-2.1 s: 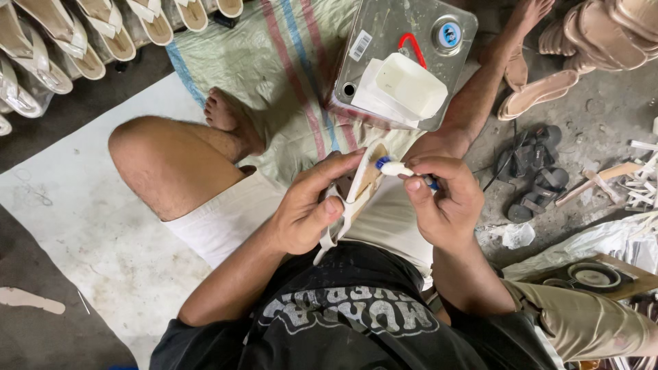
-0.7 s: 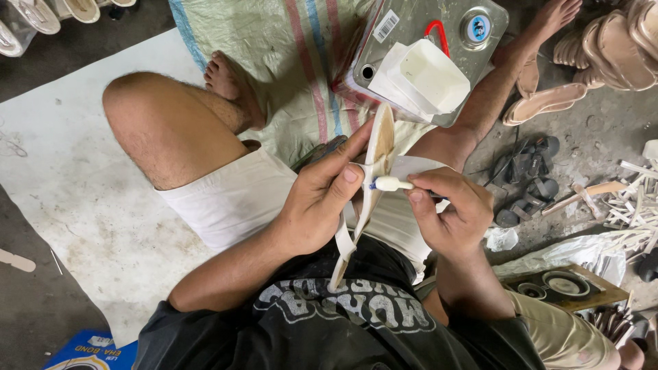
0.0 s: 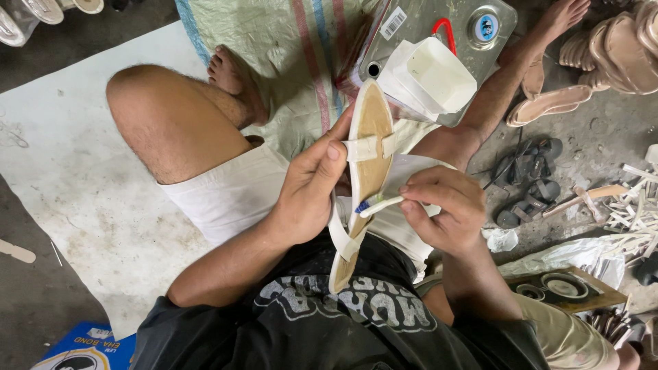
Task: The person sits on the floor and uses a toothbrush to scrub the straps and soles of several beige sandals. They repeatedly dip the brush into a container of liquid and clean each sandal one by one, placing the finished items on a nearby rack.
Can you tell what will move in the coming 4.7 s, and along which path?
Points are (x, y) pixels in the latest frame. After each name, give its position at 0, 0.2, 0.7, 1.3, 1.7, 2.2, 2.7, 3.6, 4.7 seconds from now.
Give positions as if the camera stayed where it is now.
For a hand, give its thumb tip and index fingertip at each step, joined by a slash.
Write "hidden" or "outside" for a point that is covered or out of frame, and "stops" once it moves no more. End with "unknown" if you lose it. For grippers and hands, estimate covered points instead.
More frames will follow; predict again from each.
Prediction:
blue and white toothbrush: (397, 200) (409, 160) (410, 201) (459, 98) (471, 90) (423, 157) (412, 158) (396, 186) (400, 182)
beige sandal with white straps: (364, 183) (369, 194) (343, 125) (322, 114) (331, 131) (367, 146) (375, 147) (364, 132) (365, 132)
left hand: (336, 149)/(357, 112) (347, 161)/(371, 124) (282, 102)/(306, 61) (302, 120)/(337, 118) (308, 130)/(341, 133) (341, 147)/(378, 154) (349, 164)/(379, 149) (343, 165)/(361, 124) (346, 166)/(358, 118)
right hand: (401, 195)/(409, 189) (419, 166)/(424, 156) (381, 214)/(376, 193) (455, 108)/(458, 96) (461, 96)/(459, 86) (422, 163)/(427, 147) (410, 160)/(416, 153) (391, 186)/(398, 178) (399, 183)/(408, 176)

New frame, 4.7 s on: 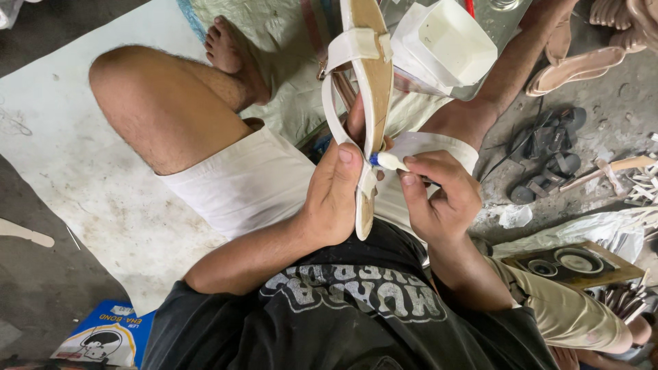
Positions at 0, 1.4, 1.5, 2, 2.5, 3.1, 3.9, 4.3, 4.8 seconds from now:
blue and white toothbrush: (407, 169) (401, 225) (443, 204) (474, 64) (487, 65) (397, 171) (402, 183) (446, 118) (431, 138)
beige sandal with white straps: (368, 115) (351, 99) (375, 93) (372, 111) (352, 127) (367, 122) (375, 138) (387, 162) (375, 176)
left hand: (347, 155)/(361, 98) (325, 110)/(363, 85) (355, 133)/(369, 100) (380, 157)/(349, 94) (361, 142)/(331, 102) (358, 161)/(348, 164) (375, 167)/(362, 130) (368, 179)/(388, 121) (359, 177)/(385, 124)
right hand: (406, 170)/(416, 163) (373, 195)/(395, 184) (407, 162)/(430, 159) (475, 77)/(480, 61) (494, 74)/(490, 69) (398, 176)/(397, 165) (403, 187)/(406, 176) (444, 125)/(453, 110) (429, 140)/(437, 131)

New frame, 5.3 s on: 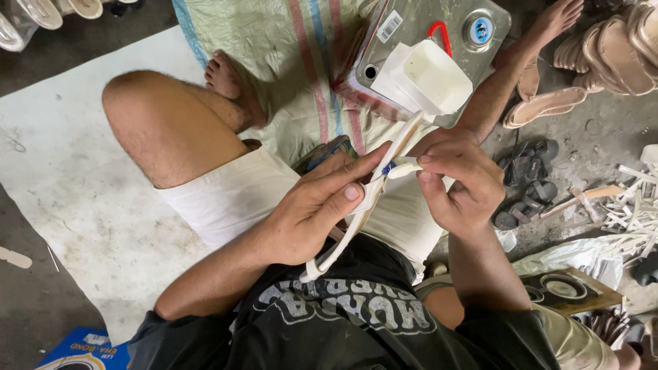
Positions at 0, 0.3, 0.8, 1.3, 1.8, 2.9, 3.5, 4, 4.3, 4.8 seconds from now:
blue and white toothbrush: (419, 165) (419, 171) (415, 175) (378, 174) (465, 74) (396, 173) (384, 197) (380, 206) (382, 208) (390, 130)
beige sandal with white straps: (367, 198) (367, 199) (366, 194) (334, 178) (339, 178) (366, 172) (372, 157) (377, 150) (369, 143) (330, 104)
left hand: (359, 190)/(384, 147) (356, 189)/(380, 147) (352, 183)/(376, 141) (320, 143)/(350, 123) (325, 139)/(350, 143) (347, 155)/(360, 172) (339, 142)/(354, 157) (337, 135)/(350, 155) (323, 126)/(343, 137) (269, 138)/(282, 100)
right hand: (418, 165)/(425, 160) (422, 169)/(429, 165) (415, 176)/(423, 169) (384, 176)/(386, 172) (458, 76)/(456, 70) (396, 176)/(398, 167) (386, 195)/(390, 191) (383, 201)/(386, 197) (381, 206)/(386, 204) (395, 143)/(372, 121)

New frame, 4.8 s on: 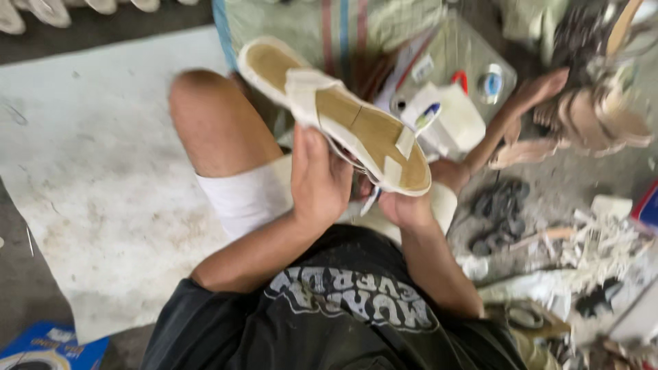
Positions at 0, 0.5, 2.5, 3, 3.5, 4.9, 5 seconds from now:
blue and white toothbrush: (403, 152) (393, 73) (336, 53) (400, 119) (405, 147) (491, 109) (486, 109)
beige sandal with white straps: (337, 118) (344, 135) outside outside hidden hidden hidden
beige sandal with white straps: hidden hidden hidden hidden hidden (389, 182) (390, 166)
left hand: (306, 135)/(322, 103) (295, 205)/(266, 159) unknown
right hand: (407, 164)/(386, 141) (376, 126)/(369, 87) (311, 73)/(325, 63) (369, 131)/(383, 125) (376, 147)/(389, 147) (493, 125)/(490, 112) (490, 126)/(487, 114)

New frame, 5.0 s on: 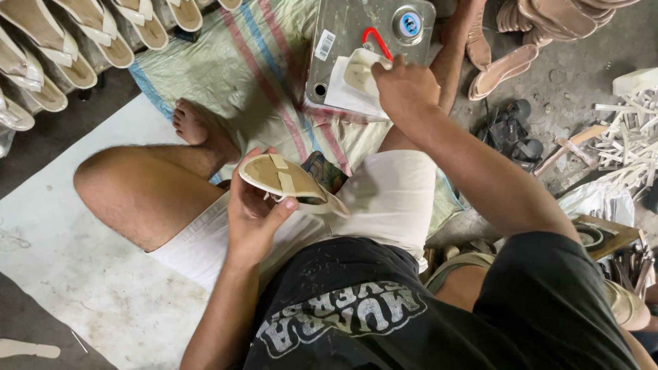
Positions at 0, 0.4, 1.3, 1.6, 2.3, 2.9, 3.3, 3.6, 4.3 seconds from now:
blue and white toothbrush: (380, 70) (432, 124) (344, 178) (345, 198) (348, 206) (349, 197) (351, 173) (348, 186) (345, 188)
beige sandal with white straps: (291, 185) (278, 164) (288, 166) (294, 178) (304, 182) (306, 197) (297, 214) (299, 219) (296, 213)
left hand: (293, 203)/(260, 156) (306, 191)/(250, 146) (315, 197)/(294, 186) (316, 207)/(280, 191) (322, 220)/(290, 183) (308, 240)/(296, 175) (284, 221)/(302, 168) (290, 208)/(304, 158) (276, 194)/(282, 145)
right hand: (392, 85)/(385, 73) (435, 126)/(421, 113) (350, 181)/(349, 171) (348, 194)/(346, 185) (349, 204)/(348, 196) (353, 194)/(351, 187) (354, 173)/(355, 165) (350, 183)/(353, 178) (351, 186)/(349, 180)

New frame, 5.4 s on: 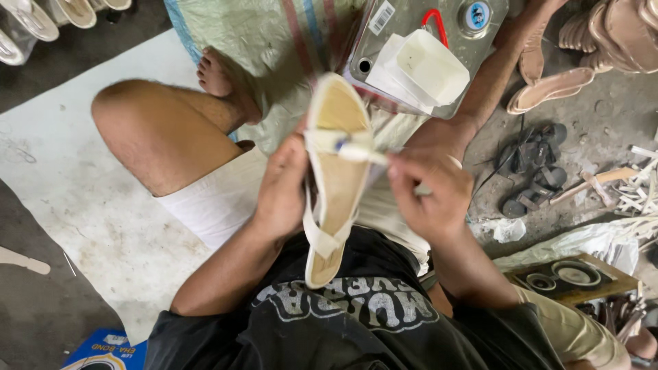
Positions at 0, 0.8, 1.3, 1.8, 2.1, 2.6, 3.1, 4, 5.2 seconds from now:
blue and white toothbrush: (382, 159) (424, 106) (467, 80) (402, 152) (406, 144) (384, 173) (380, 178) (379, 195) (398, 218)
beige sandal with white straps: (335, 180) (311, 99) (313, 117) (357, 138) (363, 141) (349, 120) (341, 120) (322, 119) (351, 115)
left hand: (291, 138)/(326, 120) (297, 118)/(335, 113) (293, 124)/(331, 132) (327, 150)/(366, 156) (334, 161)/(368, 168) (323, 164)/(354, 135) (316, 163)/(347, 127) (305, 158)/(320, 109) (331, 132)/(361, 120)
right hand: (393, 168)/(393, 157) (424, 122)/(429, 105) (472, 92)/(473, 88) (411, 153)/(412, 141) (410, 143)/(413, 135) (386, 174)/(390, 166) (383, 179)/(387, 170) (381, 194)/(384, 185) (374, 180)/(396, 171)

